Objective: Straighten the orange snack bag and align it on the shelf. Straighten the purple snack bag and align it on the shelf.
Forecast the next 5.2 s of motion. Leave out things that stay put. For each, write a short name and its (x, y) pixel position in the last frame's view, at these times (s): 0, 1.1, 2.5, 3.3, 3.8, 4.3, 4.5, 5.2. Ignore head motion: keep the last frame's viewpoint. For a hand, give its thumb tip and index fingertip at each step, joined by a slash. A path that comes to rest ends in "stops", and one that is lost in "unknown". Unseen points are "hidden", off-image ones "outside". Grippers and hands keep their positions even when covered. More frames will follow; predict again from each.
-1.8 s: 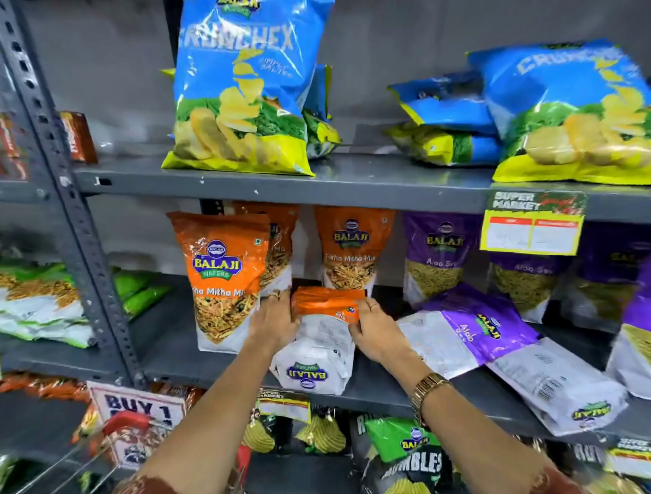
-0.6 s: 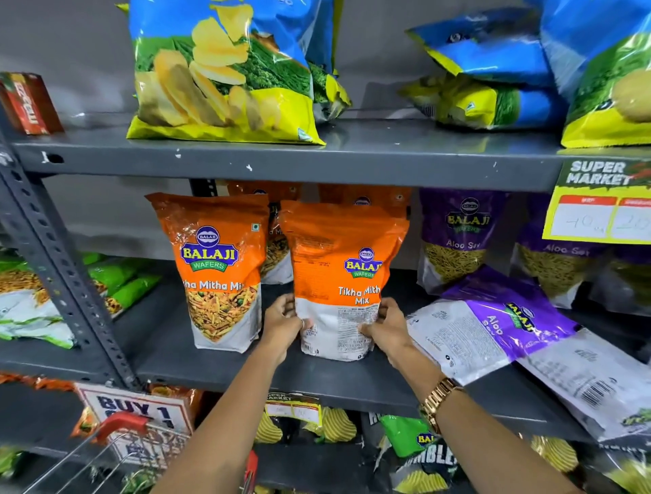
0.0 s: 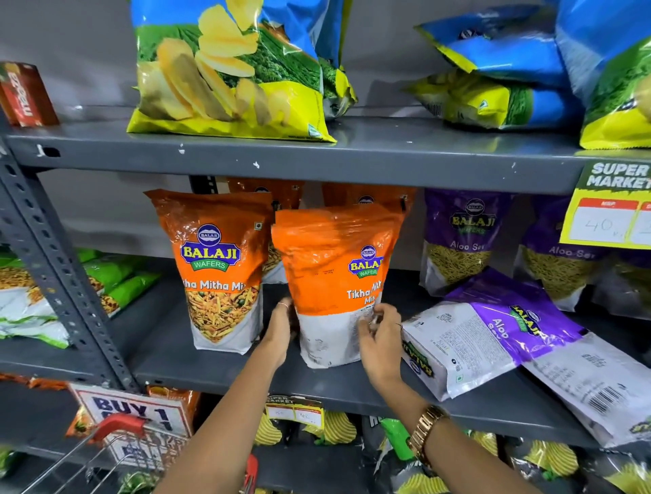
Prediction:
purple Balaji Aloo Sev bag: (486, 332) (486, 332) (478, 335) (458, 289) (455, 288) (463, 294) (462, 299) (455, 287)
left hand: (289, 298)/(311, 300) (303, 301)/(289, 293) (436, 316)/(415, 297) (432, 348)/(412, 314) (409, 293)/(432, 305) (422, 289)/(428, 297) (435, 294)/(449, 302) (443, 335)/(429, 320)
right hand: (362, 317)/(370, 309) (362, 306)/(356, 310) (499, 358)/(518, 360) (473, 340)/(480, 314) (466, 339)/(483, 326) (494, 341)/(495, 335) (464, 367)/(470, 350) (492, 315)/(471, 310)

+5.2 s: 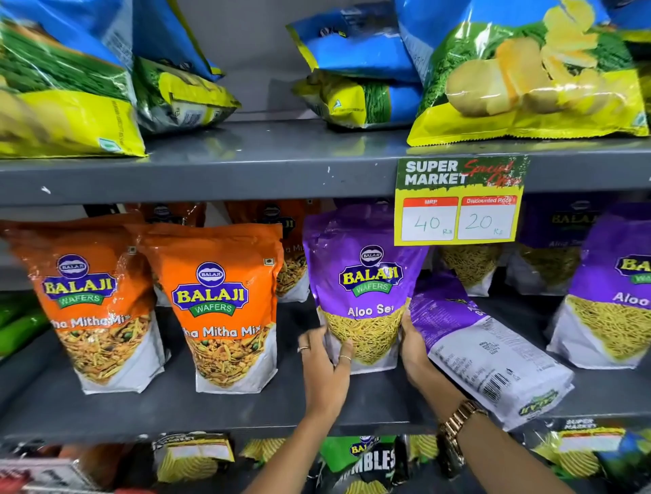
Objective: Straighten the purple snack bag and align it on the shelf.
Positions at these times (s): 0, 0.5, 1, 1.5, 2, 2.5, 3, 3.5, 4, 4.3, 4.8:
purple Balaji Aloo Sev bag: (483, 349) (483, 349) (483, 354) (491, 342) (502, 287) (504, 301) (521, 296) (513, 295) (533, 295) (526, 294) (507, 294)
left hand: (349, 341)/(336, 327) (349, 334)/(331, 329) (433, 343)/(423, 342) (483, 368)/(472, 358) (455, 331)/(451, 299) (453, 314)/(470, 324) (452, 292)/(450, 295) (481, 330)/(457, 338) (454, 243)/(444, 247) (449, 246)/(446, 252) (497, 357)/(442, 321)
right hand: (402, 312)/(386, 309) (444, 305)/(439, 294) (486, 305)/(490, 305) (500, 313)/(506, 326) (508, 313)/(516, 295) (507, 330)/(508, 311) (538, 356)/(534, 342) (528, 326)/(517, 317) (570, 240)/(581, 236) (569, 249)/(567, 243) (520, 327)/(512, 312)

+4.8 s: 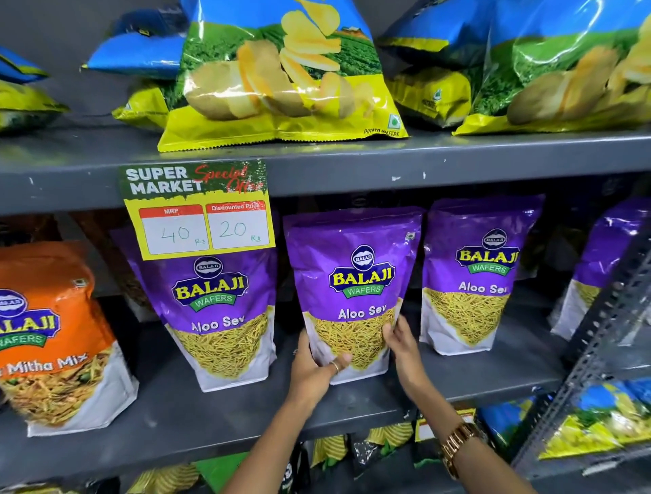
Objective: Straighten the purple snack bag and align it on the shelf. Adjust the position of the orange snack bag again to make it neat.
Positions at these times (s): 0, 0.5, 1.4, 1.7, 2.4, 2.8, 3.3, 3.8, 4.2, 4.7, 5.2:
orange Balaji Tikha Mitha Mix bag: (43, 339) (43, 339) (43, 339) (43, 339) (43, 339) (43, 339) (43, 339) (43, 339) (43, 339) (64, 330) (42, 333)
left hand: (357, 356)/(318, 324) (388, 361)/(384, 344) (451, 356)/(420, 326) (414, 340)/(413, 321) (227, 345)/(179, 318) (225, 363)/(191, 329) (218, 372)/(186, 338) (147, 353)/(130, 335) (23, 350)/outside (55, 391)/(45, 362) outside
right hand: (381, 323)/(378, 309) (488, 321)/(500, 317) (491, 324)/(483, 312) (492, 328)/(496, 319) (261, 354)/(281, 315) (246, 364)/(267, 338) (246, 372)/(257, 353) (246, 350)/(266, 321) (118, 381)/(126, 353) (72, 404)/(112, 355) (70, 397)/(117, 346)

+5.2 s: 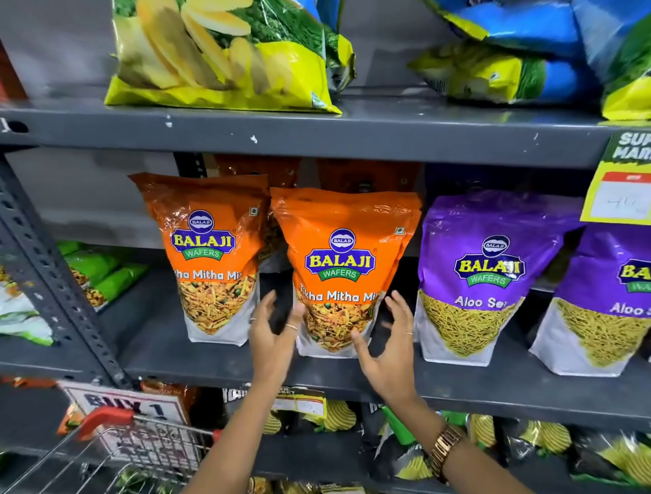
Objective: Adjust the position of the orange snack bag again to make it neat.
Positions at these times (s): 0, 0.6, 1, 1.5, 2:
left hand: (303, 305)/(281, 291) (208, 295)/(171, 285) (209, 303)/(200, 290) (198, 312)/(191, 296) (197, 311)/(189, 298)
right hand: (353, 328)/(385, 294) (251, 327)/(266, 295) (234, 324)/(260, 307) (227, 333)/(249, 322) (226, 334)/(249, 322)

